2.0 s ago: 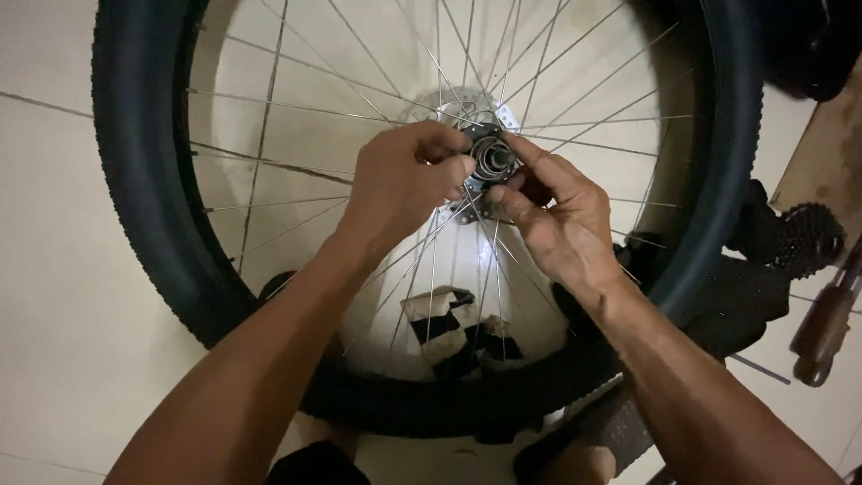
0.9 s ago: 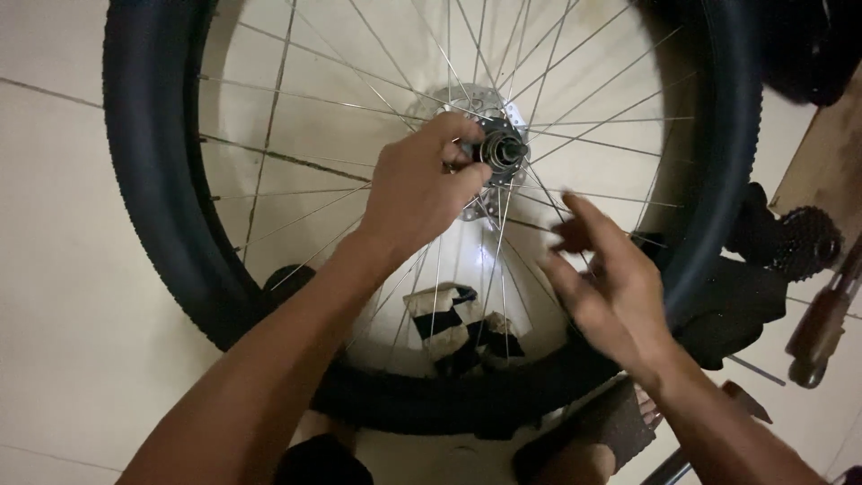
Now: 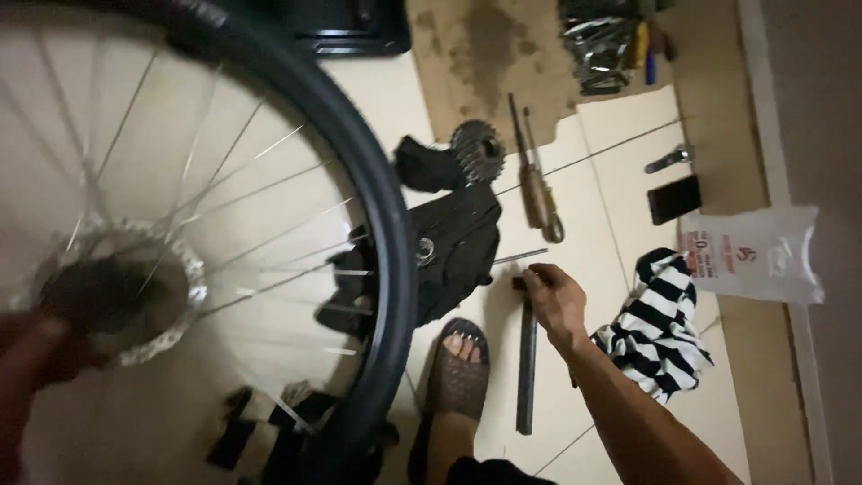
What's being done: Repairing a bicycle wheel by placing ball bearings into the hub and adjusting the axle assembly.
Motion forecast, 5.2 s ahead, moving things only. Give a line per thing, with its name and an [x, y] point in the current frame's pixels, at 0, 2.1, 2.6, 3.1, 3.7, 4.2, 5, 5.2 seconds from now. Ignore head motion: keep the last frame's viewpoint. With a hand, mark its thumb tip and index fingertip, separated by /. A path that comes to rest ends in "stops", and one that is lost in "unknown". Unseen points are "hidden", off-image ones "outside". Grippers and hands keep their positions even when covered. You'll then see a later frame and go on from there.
bicycle wheel with black tire: hidden hidden hidden [103, 291] [102, 304] [91, 306] [101, 299] [106, 294]
black tweezers: hidden [578, 121] [577, 121] [584, 105] [301, 314] [178, 349] [135, 346] [137, 354]
right hand: [527, 270]/[531, 268] [593, 123]/[591, 114] [590, 128]/[586, 121] [593, 83]/[596, 75] [309, 315]/[294, 303] [211, 361]/[195, 349] [166, 358]/[141, 359] [166, 368]/[137, 377]

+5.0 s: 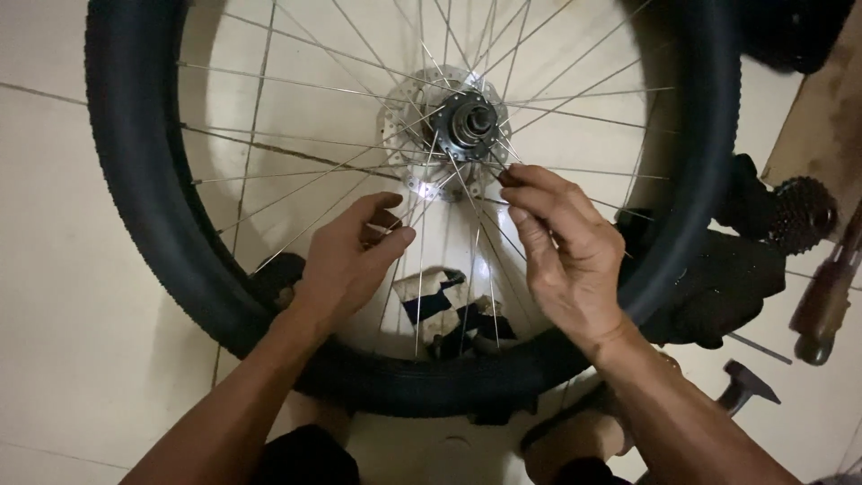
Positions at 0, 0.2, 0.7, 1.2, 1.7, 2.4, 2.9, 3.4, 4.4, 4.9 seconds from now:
black tweezers: [506, 178] [501, 185] [503, 182] [502, 181] [511, 164] [509, 175] [481, 171] [467, 167] [500, 164] [497, 167]
left hand: [412, 222]/[393, 199] [410, 224]/[396, 200] [410, 223]/[398, 203] [412, 224]/[400, 207] [413, 225]/[403, 206] [414, 226]/[403, 211] [412, 229]/[413, 219] [415, 229]/[416, 220] [455, 143]/[455, 139] [452, 139]/[455, 131]
right hand: [516, 204]/[503, 192] [508, 212]/[490, 204] [513, 205]/[495, 200] [512, 210]/[492, 206] [526, 182]/[521, 164] [520, 194]/[515, 182] [485, 195]/[475, 187] [472, 190]/[461, 181] [511, 182]/[517, 167] [508, 186]/[510, 171]

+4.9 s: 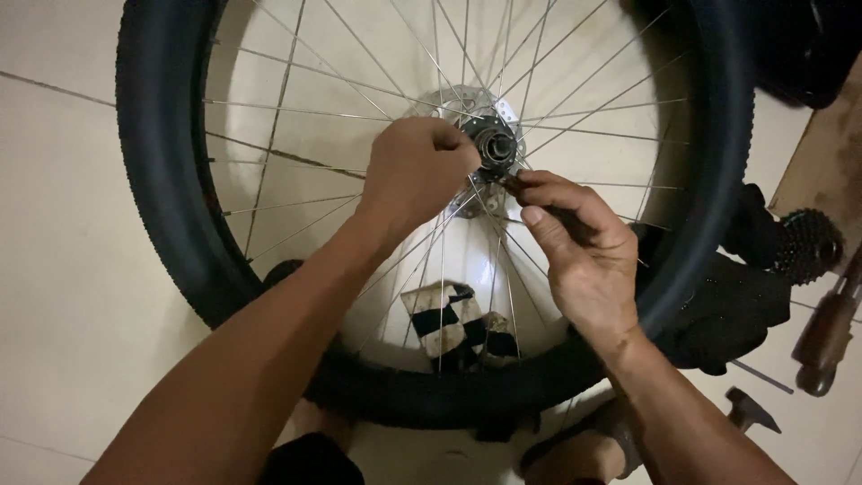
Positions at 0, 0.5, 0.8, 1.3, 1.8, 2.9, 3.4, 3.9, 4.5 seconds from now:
black tweezers: [515, 186] [509, 195] [511, 196] [517, 209] [534, 209] [549, 179] [532, 178] [538, 170] hidden
left hand: [470, 155]/[472, 147] [464, 151]/[473, 152] [465, 148]/[475, 151] [465, 153]/[474, 152] [467, 149]/[451, 164] [463, 125]/[453, 142] [464, 124]/[451, 141] [469, 123]/[463, 137] [468, 134]/[459, 144]
right hand: [524, 205]/[527, 190] [513, 215]/[502, 208] [515, 216]/[504, 208] [523, 231]/[512, 224] [544, 230]/[545, 218] [500, 175]/[510, 142] [494, 178]/[504, 150] [508, 162]/[502, 143] [515, 145]/[502, 138]

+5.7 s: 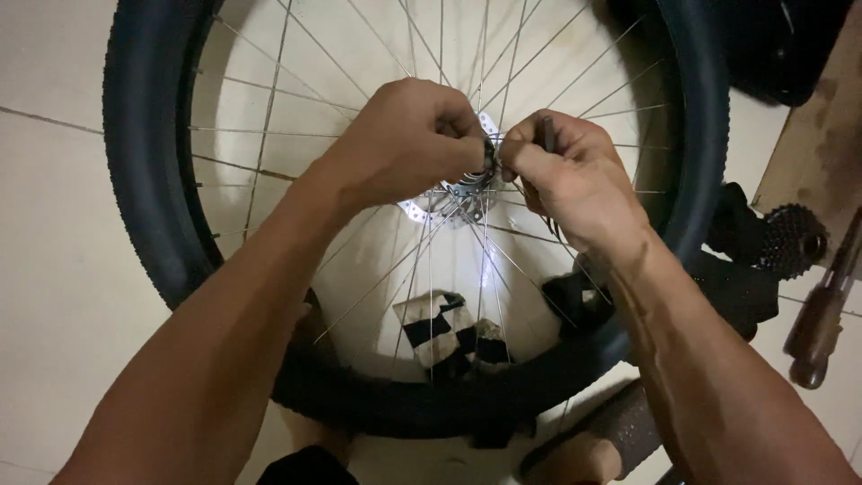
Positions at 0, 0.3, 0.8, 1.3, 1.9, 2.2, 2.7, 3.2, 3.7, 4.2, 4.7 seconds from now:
black tweezers: [550, 168] [573, 165] hidden hidden hidden hidden hidden hidden hidden hidden [501, 226]
thin wire spring ring: hidden hidden [467, 232] [420, 241] [418, 250] [416, 245] [417, 242] [417, 240] [418, 240] [420, 237] [448, 220]
left hand: [466, 151]/[474, 165] [484, 155]/[491, 165] [464, 219]/[452, 203] [413, 240]/[412, 220] [410, 246]/[411, 232] [408, 243]/[405, 228] [413, 241]/[406, 226] [410, 237]/[407, 225] [412, 238]/[409, 228] [412, 231]/[407, 222] [438, 220]/[436, 209]
right hand: [506, 153]/[511, 160] [532, 160]/[532, 171] [493, 255]/[485, 241] [490, 183]/[497, 169] [492, 175]/[493, 166] [485, 168]/[488, 161] [484, 167]/[488, 159] [482, 167]/[488, 156] [485, 165]/[485, 155] [490, 167]/[489, 159] [457, 225]/[454, 214]

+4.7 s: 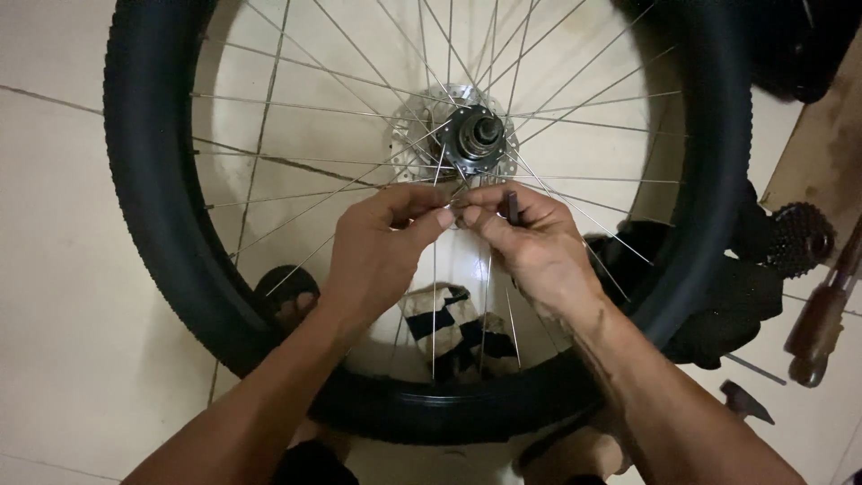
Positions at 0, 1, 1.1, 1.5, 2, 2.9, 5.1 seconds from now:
black tweezers: [512, 216] [528, 221] [527, 221] [532, 217] [533, 216] [539, 219] hidden
thin wire spring ring: [457, 207] [476, 212] [476, 212] [478, 207] [481, 206] [481, 207] hidden
left hand: [448, 207]/[444, 195] [465, 218]/[464, 205] [466, 215]/[464, 203] [469, 209]/[466, 197] [472, 209]/[470, 196] [469, 211]/[467, 190] [489, 265]/[490, 250]
right hand: [466, 213]/[462, 202] [480, 213]/[486, 208] [479, 212]/[486, 207] [485, 209]/[489, 198] [493, 204]/[497, 200] [497, 220]/[497, 210] unknown

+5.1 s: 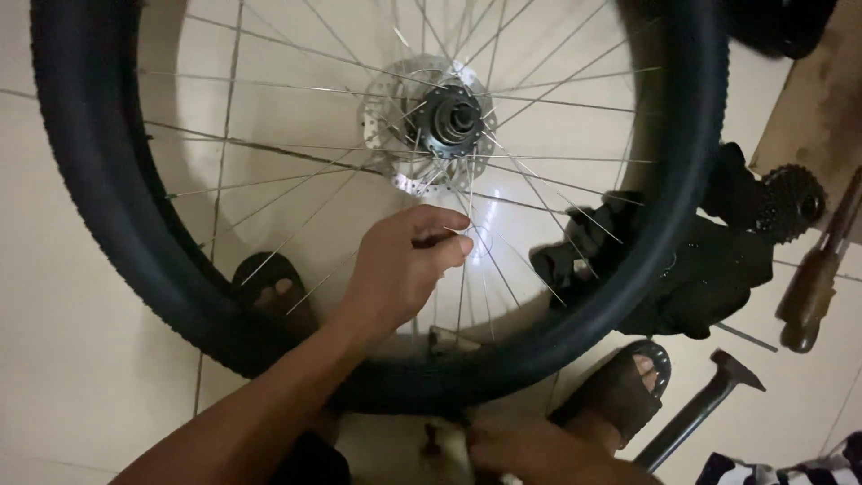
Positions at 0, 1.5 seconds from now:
bicycle wheel with black tire: [442, 124] [423, 140]
left hand: [465, 243]/[468, 228] [410, 280]/[402, 266]

